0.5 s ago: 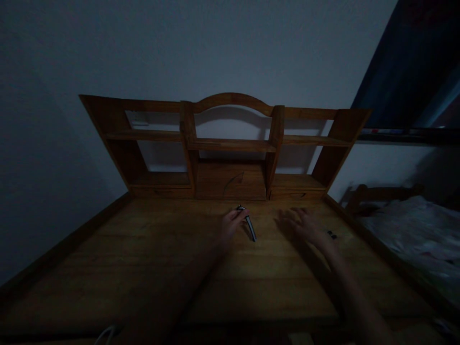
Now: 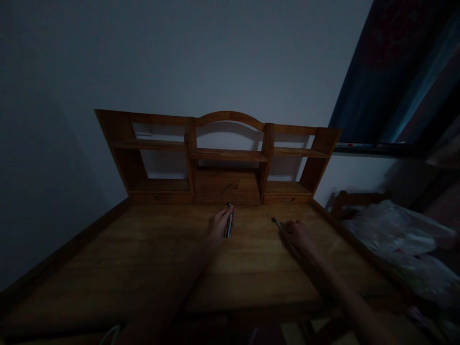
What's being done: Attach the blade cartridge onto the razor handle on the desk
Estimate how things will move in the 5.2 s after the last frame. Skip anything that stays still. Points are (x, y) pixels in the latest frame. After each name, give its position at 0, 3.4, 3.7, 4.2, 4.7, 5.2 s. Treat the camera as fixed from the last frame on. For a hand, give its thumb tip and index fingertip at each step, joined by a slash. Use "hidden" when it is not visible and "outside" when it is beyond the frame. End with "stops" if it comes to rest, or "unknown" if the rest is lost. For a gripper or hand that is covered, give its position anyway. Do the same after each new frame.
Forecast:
silver and black razor: (229, 221) (238, 222) (240, 219) (242, 221) (239, 223) (240, 225)
white toothbrush: (282, 230) (233, 240) stops
left hand: (232, 208)/(236, 212) (236, 213)/(235, 207) (237, 213)/(238, 210) (223, 206)/(235, 203) stops
right hand: (283, 230)/(286, 231) (242, 209)/(234, 223) (241, 212)/(237, 223) (241, 212)/(241, 223) (237, 215)/(240, 227) (238, 215)/(242, 227)

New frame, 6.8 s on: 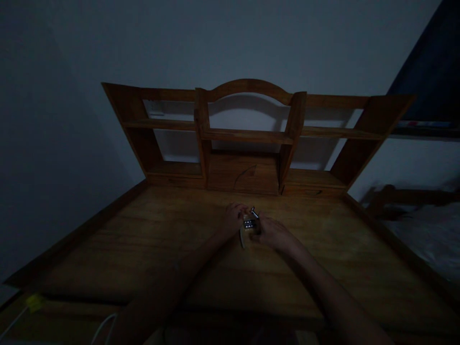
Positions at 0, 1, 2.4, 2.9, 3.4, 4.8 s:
silver and black razor: (257, 218) (262, 215) hidden (275, 207) (275, 205) (269, 202)
right hand: (255, 236)/(254, 219) (257, 215)/(255, 218) unknown

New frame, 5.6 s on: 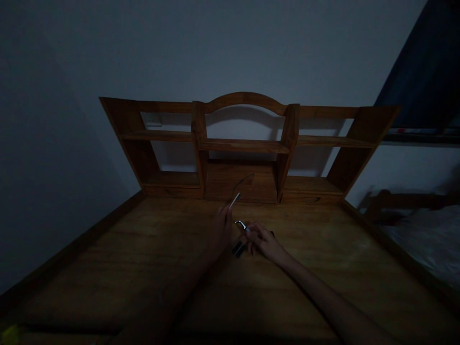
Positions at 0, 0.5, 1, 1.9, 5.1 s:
silver and black razor: (247, 231) (262, 215) (262, 217) stops
white toothbrush: (231, 205) (244, 210) stops
left hand: (230, 210)/(234, 208) (241, 216)/(245, 205) stops
right hand: (248, 232)/(246, 232) (264, 216)/(262, 215) (264, 217)/(262, 216) (262, 218)/(261, 217) (262, 218)/(259, 219)

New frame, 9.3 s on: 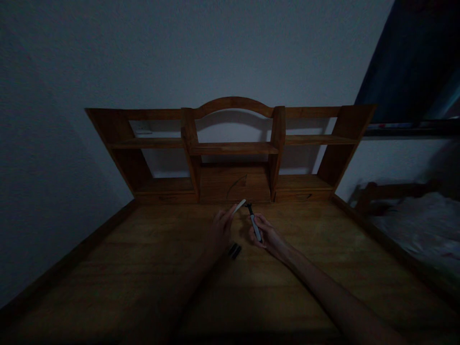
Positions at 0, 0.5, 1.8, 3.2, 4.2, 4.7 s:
silver and black razor: (254, 222) (253, 222) (252, 222) (255, 217) (265, 215) (262, 215)
white toothbrush: (236, 210) (239, 210) (240, 210) (234, 207) (245, 212) (242, 211)

